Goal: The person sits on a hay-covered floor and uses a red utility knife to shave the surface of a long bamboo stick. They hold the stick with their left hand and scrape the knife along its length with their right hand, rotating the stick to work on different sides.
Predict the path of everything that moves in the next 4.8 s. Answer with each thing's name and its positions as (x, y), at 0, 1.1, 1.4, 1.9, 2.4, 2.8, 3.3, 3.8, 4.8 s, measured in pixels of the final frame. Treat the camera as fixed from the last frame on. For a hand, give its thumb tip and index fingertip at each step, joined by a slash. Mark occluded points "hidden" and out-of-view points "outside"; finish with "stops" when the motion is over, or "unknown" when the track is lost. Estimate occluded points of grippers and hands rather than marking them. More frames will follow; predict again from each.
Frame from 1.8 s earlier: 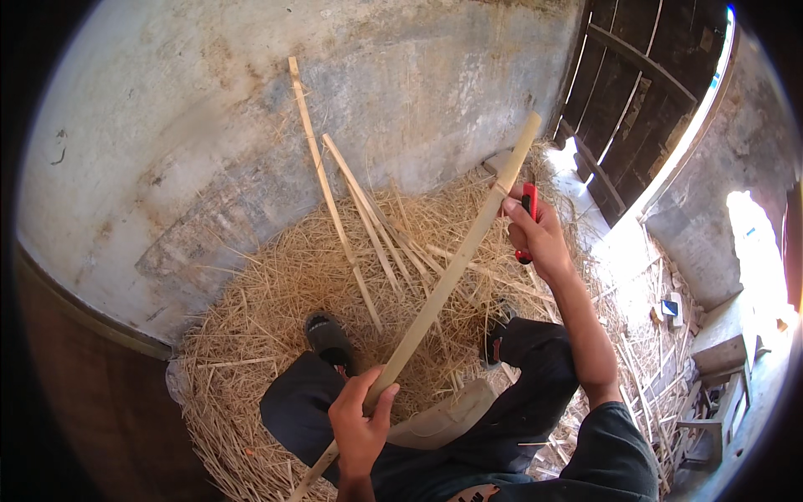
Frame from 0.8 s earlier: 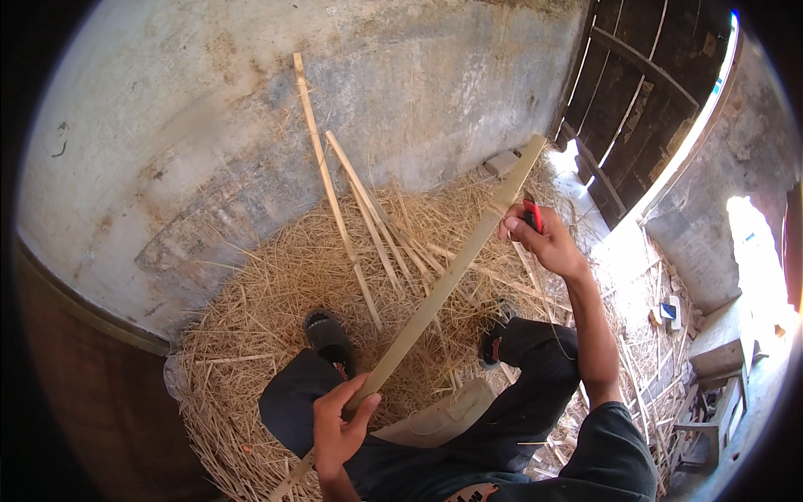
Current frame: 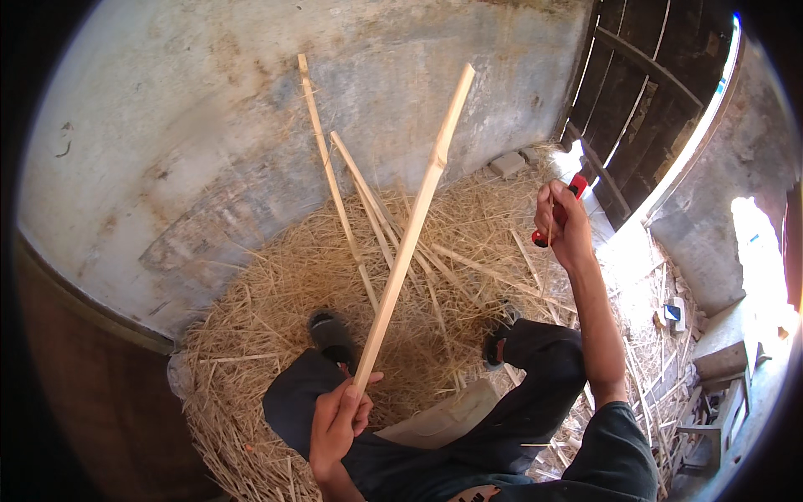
long bamboo stick: (397, 276) (466, 271) (475, 262) (461, 248) (462, 257) (460, 261) (456, 264) (483, 292) (456, 274)
red utility knife: (561, 207) (517, 244) (532, 225) (465, 344) (458, 348) (461, 342) (474, 316) (571, 209) (465, 338)
left hand: (352, 383)/(375, 375) (438, 396)/(413, 360) (417, 395)/(411, 389) (423, 370)/(420, 364) (432, 367)/(428, 358) (433, 362)/(429, 363) (422, 372)/(419, 377) (426, 413)/(417, 414) (425, 380)/(418, 384)
right hand: (556, 183)/(541, 202) (474, 243)/(469, 246) (501, 217)/(488, 215) (453, 361)/(457, 329) (447, 361)/(452, 333) (449, 356)/(455, 328) (460, 327)/(467, 304) (562, 210)/(559, 204) (447, 353)/(455, 327)

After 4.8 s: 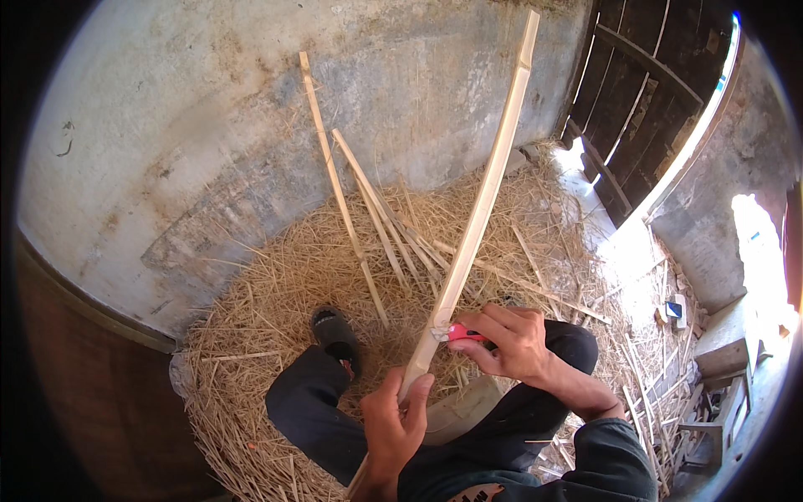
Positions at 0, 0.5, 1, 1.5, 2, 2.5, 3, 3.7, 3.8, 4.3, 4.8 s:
long bamboo stick: (459, 269) (463, 270) (462, 295) (459, 307) (433, 281) (465, 256) (464, 251) (465, 247) (465, 247) (475, 247) (476, 277)
red utility knife: (469, 333) (480, 316) (525, 218) (537, 192) (501, 257) (470, 334) (456, 352) (461, 342) (461, 343) (467, 343) (564, 228)
left hand: (429, 374)/(422, 379) (431, 376)/(423, 383) (423, 400)/(414, 406) (411, 416)/(405, 419) (410, 377)/(400, 386) (419, 365)/(420, 384) (434, 361)/(425, 362) (433, 356)/(424, 354) (433, 357)/(424, 356) (443, 360)/(423, 373) (434, 390)/(415, 399)
right hand: (451, 347)/(459, 321) (467, 325)/(474, 305) (508, 221)/(512, 212) (537, 175)/(522, 190) (486, 265)/(487, 249) (451, 350)/(458, 318) (444, 365)/(447, 333) (448, 354)/(454, 328) (449, 354)/(456, 328) (452, 353)/(460, 325) (551, 235)/(549, 225)

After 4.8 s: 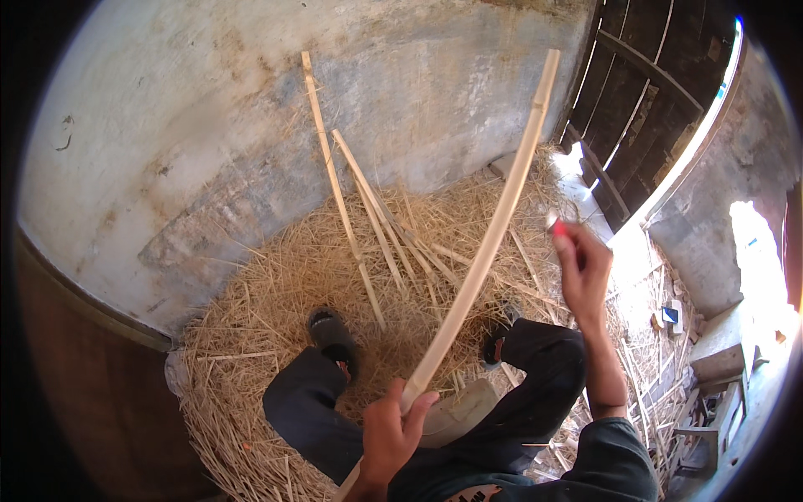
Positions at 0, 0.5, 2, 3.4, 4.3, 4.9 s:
long bamboo stick: (474, 281) (473, 256) (484, 290) (466, 262) (445, 308) (450, 305)
red utility knife: (563, 233) (455, 363) (548, 238) (462, 345) (538, 194) (513, 232)
left hand: (432, 393)/(413, 403) (436, 370)/(423, 373) (426, 405)/(406, 421) (431, 371)/(415, 386) (403, 400)/(391, 413) (402, 401)/(395, 388)
right hand: (550, 240)/(548, 231) (442, 375)/(447, 348) (541, 235)/(542, 228) (445, 357)/(452, 334) (522, 193)/(526, 185) (483, 227)/(483, 242)

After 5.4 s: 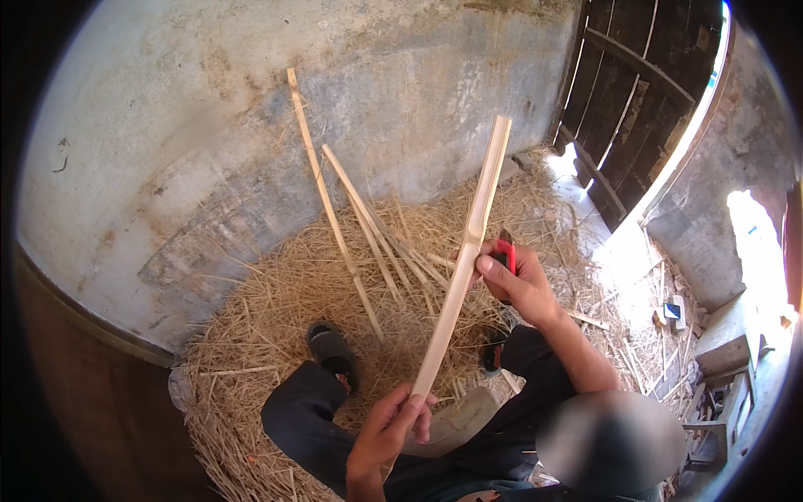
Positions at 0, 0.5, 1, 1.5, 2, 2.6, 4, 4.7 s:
long bamboo stick: (443, 333) (433, 343) (421, 337) (418, 343) (416, 347) (400, 361) (428, 352) (427, 350)
red utility knife: (506, 259) (490, 284) (461, 320) (461, 309) (462, 303) (511, 251) (493, 295) (471, 328)
left hand: (417, 399)/(432, 398) (427, 361)/(441, 370) (413, 354)/(426, 379) (410, 365)/(419, 393) (409, 369)/(416, 396) (397, 373)/(406, 398) (424, 358)/(436, 343) (425, 370)/(416, 344)
right hand: (476, 261)/(467, 278) (461, 292)/(454, 283) (448, 337)/(453, 310) (448, 323)/(453, 299) (449, 316)/(459, 292) (501, 248)/(499, 237) (478, 308)/(470, 285) (457, 343)/(462, 311)

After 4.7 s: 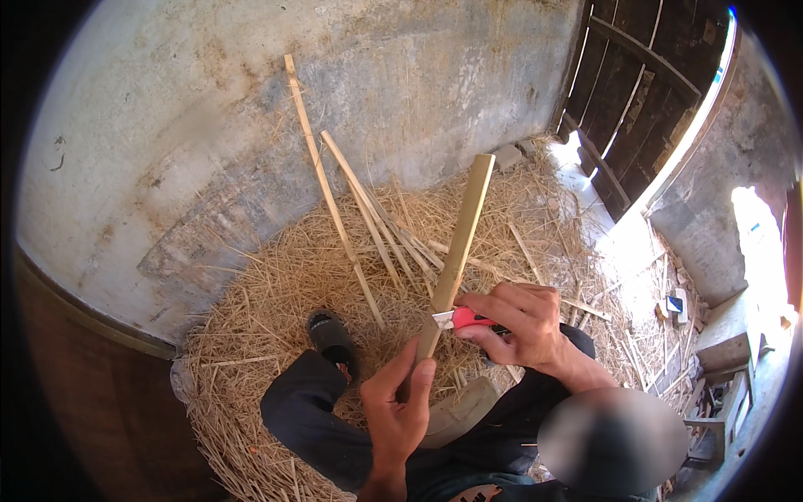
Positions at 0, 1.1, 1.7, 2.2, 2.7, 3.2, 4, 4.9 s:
long bamboo stick: (428, 341) (429, 349) (443, 387) (429, 357) (429, 356) (435, 395) (428, 363) (426, 373)
red utility knife: (474, 319) (480, 324) (581, 198) (475, 327) (479, 313) (572, 203) (477, 336) (515, 279)
left hand: (426, 362)/(417, 334) (429, 364)/(423, 338) (434, 392)/(437, 373) (424, 368)/(433, 348) (423, 368)/(433, 350) (421, 403)/(430, 385) (424, 381)/(421, 360) (424, 394)/(418, 375)
right hand: (459, 335)/(465, 301) (462, 339)/(466, 307) (563, 198)/(560, 191) (458, 341)/(464, 313) (464, 321)/(470, 301) (558, 208)/(560, 198) (459, 352)/(464, 321) (518, 270)/(523, 251)

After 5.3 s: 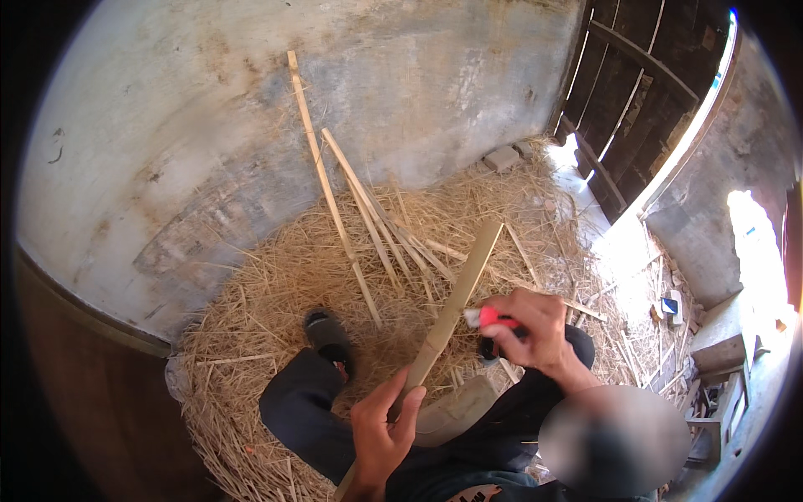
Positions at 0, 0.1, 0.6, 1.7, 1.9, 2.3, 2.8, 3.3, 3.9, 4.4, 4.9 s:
long bamboo stick: (422, 368) (423, 364) (425, 361) (426, 370) (422, 373) (426, 394) (422, 375) (424, 397) (409, 381) (427, 377) (422, 373)
red utility knife: (499, 319) (482, 335) (476, 342) (477, 339) (473, 337) (548, 243) (473, 345) (550, 241) (517, 264) (507, 279) (467, 341)
left hand: (420, 390)/(411, 371) (421, 388)/(411, 367) (422, 385)/(414, 363) (420, 383)/(429, 389) (420, 384)/(423, 387) (420, 401)/(419, 404) (422, 389)/(419, 391) (420, 406)/(416, 410) (397, 377)/(418, 406) (425, 371)/(441, 388) (412, 370)/(428, 394)
right hand: (480, 326)/(486, 306) (466, 346)/(472, 322) (457, 357)/(462, 327) (460, 355)/(469, 324) (458, 354)/(469, 325) (531, 247)/(535, 238) (458, 358)/(467, 331) (534, 246)/(538, 234) (499, 274)/(507, 254) (470, 289)/(469, 283) (453, 356)/(456, 329)

